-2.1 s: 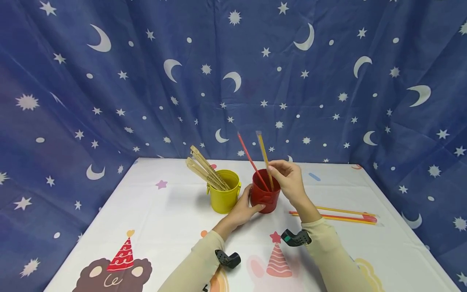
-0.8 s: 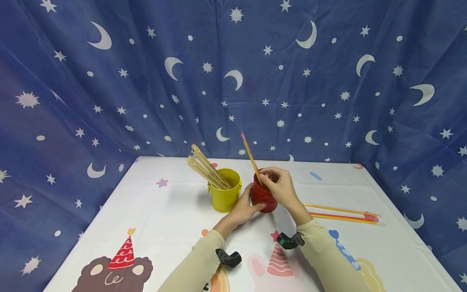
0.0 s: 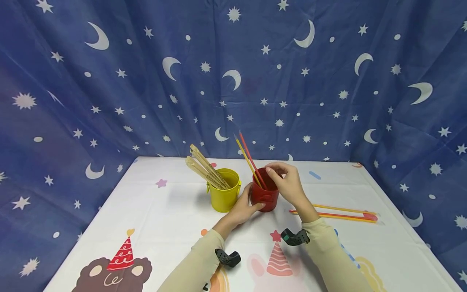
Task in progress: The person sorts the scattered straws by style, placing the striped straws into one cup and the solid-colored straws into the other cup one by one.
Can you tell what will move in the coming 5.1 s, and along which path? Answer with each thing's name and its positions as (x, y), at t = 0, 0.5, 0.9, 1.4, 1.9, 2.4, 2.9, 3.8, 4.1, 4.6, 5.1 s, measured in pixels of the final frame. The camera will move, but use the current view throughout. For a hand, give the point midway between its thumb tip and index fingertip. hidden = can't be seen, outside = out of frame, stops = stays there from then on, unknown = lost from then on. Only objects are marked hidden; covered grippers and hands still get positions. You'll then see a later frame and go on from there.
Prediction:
yellow wrapped straw: (335, 208) (335, 208) (335, 208) (335, 208) (334, 208) (334, 209) (332, 198) (319, 180) (313, 178) (301, 156) (309, 146)
right hand: (265, 168) (279, 165) (300, 172) (311, 195) (320, 205) (328, 210) (328, 198) (313, 180) (309, 178) (301, 161) (301, 151)

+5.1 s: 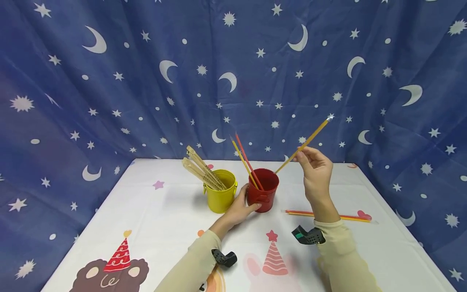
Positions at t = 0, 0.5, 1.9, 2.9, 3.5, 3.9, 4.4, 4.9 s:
yellow wrapped straw: (303, 146) (269, 160) (248, 163) stops
red wrapped straw: (327, 214) (327, 214) (327, 214) (324, 213) (321, 200) (317, 190) (310, 160) (288, 136)
right hand: (295, 151) (269, 166) (303, 200) (317, 216) (314, 199) (310, 185) (308, 159) (287, 139)

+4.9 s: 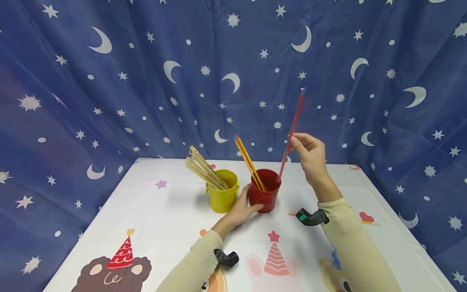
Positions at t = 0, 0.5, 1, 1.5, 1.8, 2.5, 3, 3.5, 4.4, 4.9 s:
red wrapped straw: (290, 137) (262, 155) (256, 158) stops
yellow wrapped straw: (331, 218) (331, 218) (331, 218) (331, 218) (330, 218) (328, 206) (327, 180) (313, 146) (276, 151) (253, 160)
right hand: (289, 139) (261, 158) (274, 166) (307, 192) (320, 214) (322, 206) (322, 179) (307, 150) (275, 152) (253, 162)

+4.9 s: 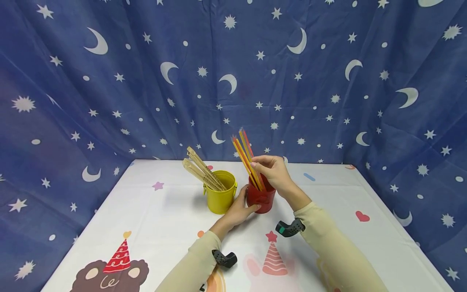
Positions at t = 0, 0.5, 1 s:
right hand: (251, 163) (246, 171) (248, 168)

